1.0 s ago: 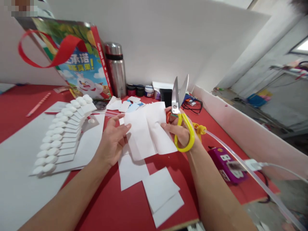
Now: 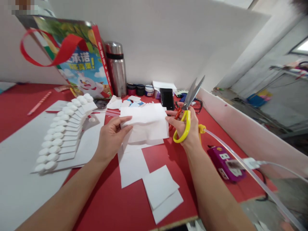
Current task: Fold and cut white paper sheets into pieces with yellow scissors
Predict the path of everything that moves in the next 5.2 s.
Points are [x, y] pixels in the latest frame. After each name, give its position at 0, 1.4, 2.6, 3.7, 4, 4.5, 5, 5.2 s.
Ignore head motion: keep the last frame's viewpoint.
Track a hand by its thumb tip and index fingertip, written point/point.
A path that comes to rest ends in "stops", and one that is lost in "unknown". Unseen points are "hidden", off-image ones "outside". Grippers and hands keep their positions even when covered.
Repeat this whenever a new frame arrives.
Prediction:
yellow-handled scissors: [185, 116] [164, 144] stops
white paper sheet: [144, 124] [136, 133] [142, 133] [144, 134] [141, 134] [144, 125] stops
left hand: [133, 126]/[130, 117] [123, 122]/[124, 121] [131, 123]/[125, 124] [135, 128]/[135, 123] [135, 128]/[134, 122] [137, 130]/[133, 128] [134, 125]/[136, 133] [136, 128]/[132, 135]
right hand: [167, 117]/[179, 104] [166, 126]/[159, 112] [157, 128]/[159, 119] [164, 111]/[162, 124] [150, 132]/[154, 122] [156, 123]/[156, 122] stops

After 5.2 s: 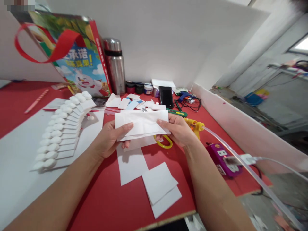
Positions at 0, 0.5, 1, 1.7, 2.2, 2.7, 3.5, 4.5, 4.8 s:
white paper sheet: [142, 124] [144, 125] [144, 129] [145, 134] [145, 134] [140, 128] [143, 129] [146, 130] [151, 134]
left hand: [135, 125]/[132, 132] [138, 128]/[133, 125] [138, 130]/[137, 128] [140, 135]/[139, 129] [138, 130]/[138, 128] [134, 124]/[131, 128] [140, 129]/[137, 127] [134, 133]/[138, 133] [132, 137]/[142, 144]
right hand: [157, 121]/[156, 121] [156, 125]/[155, 121] [157, 122]/[156, 125] [155, 124]/[155, 122] [157, 122]/[155, 119] [146, 130]/[152, 112] [159, 118]/[157, 125] [166, 124]/[167, 125] [167, 123]/[169, 125]

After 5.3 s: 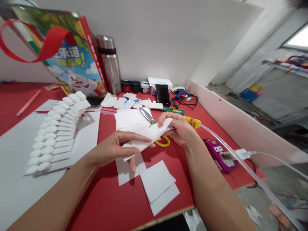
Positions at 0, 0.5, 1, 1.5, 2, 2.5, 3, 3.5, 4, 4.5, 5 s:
yellow-handled scissors: [161, 138] [161, 138] [161, 138] [154, 127] [164, 121] [161, 134] [156, 133] [156, 133] [156, 133] [157, 132] [166, 118]
white paper sheet: [147, 137] [145, 133] [147, 128] [133, 116] [124, 111] [119, 112] [131, 118] [130, 118] [131, 118] [127, 129] [129, 125]
left hand: [142, 150]/[151, 142] [143, 144]/[147, 125] [144, 142]/[143, 143] [134, 124]/[131, 129] [127, 118]/[125, 125] [124, 117]/[123, 122] [135, 124]/[132, 131] [134, 125]/[131, 133] [135, 124]/[133, 130] [135, 125]/[132, 132] [124, 122]/[122, 128]
right hand: [161, 123]/[162, 125] [151, 120]/[154, 114] [155, 114]/[155, 109] [162, 133]/[161, 126] [156, 127]/[158, 118] [153, 146]/[151, 130] [149, 146]/[147, 133] [150, 146]/[146, 134] [148, 144]/[148, 135] [148, 140]/[151, 137] [153, 116]/[160, 120]

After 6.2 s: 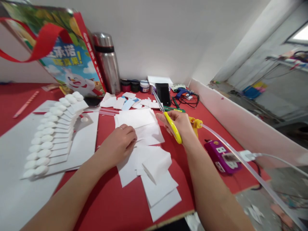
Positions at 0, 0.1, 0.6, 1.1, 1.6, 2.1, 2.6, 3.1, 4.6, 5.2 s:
yellow-handled scissors: [168, 117] [168, 117] [165, 120] [160, 126] [147, 112] stops
white paper sheet: [146, 135] [146, 136] [138, 127] [125, 108] [138, 121] [141, 125] [143, 125] [144, 132] [144, 130] [144, 128]
left hand: [135, 141]/[137, 143] [134, 138]/[135, 142] [133, 132]/[129, 134] [106, 113]/[107, 109] [117, 123]/[124, 118] [115, 115]/[130, 116] [126, 126]/[128, 116] [121, 126]/[119, 129] [125, 126]/[129, 123] [133, 131]/[130, 124]

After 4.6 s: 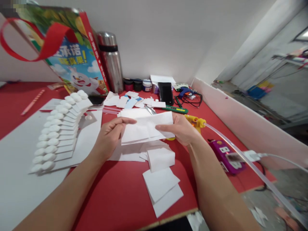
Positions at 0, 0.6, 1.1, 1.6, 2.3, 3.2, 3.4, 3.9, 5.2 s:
yellow-handled scissors: [151, 111] [151, 111] [151, 111] [151, 111] [151, 111] [151, 111] [151, 111] [160, 124] [157, 133]
white paper sheet: [148, 128] [147, 127] [149, 126] [151, 131] [142, 131] [146, 128] [142, 120] [133, 115] [131, 109]
left hand: [128, 124]/[132, 121] [137, 129]/[133, 123] [135, 128]/[135, 123] [131, 128]/[134, 138] [142, 138]/[145, 129] [147, 141]/[144, 145] [142, 131]/[138, 141] [135, 124]/[136, 128] [130, 120]/[130, 126]
right hand: [155, 128]/[158, 123] [156, 130]/[155, 123] [162, 127]/[159, 121] [168, 129]/[165, 129] [165, 110]/[159, 112] [151, 119]/[156, 113] [160, 114]/[164, 112] [167, 129]/[168, 122] [153, 148]/[147, 130]

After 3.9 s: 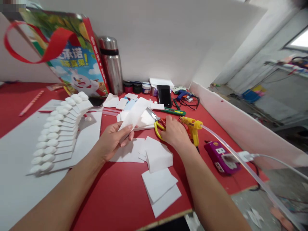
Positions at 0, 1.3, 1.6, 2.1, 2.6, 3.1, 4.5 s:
yellow-handled scissors: [158, 125] [157, 134] [156, 134] [156, 134] [157, 134] [160, 131] [169, 118]
white paper sheet: [133, 116] [131, 111] [132, 111] [132, 112] [130, 117] [127, 126] [145, 140]
left hand: [135, 125]/[136, 129] [130, 121]/[130, 128] [132, 122]/[130, 130] [133, 123]/[131, 129] [134, 123]/[132, 131] [135, 124]/[134, 131] [149, 135]/[140, 138]
right hand: [166, 130]/[166, 123] [152, 149]/[147, 131] [150, 147]/[146, 133] [151, 144]/[146, 132] [150, 143]/[146, 134] [153, 137]/[150, 135] [159, 115]/[162, 117]

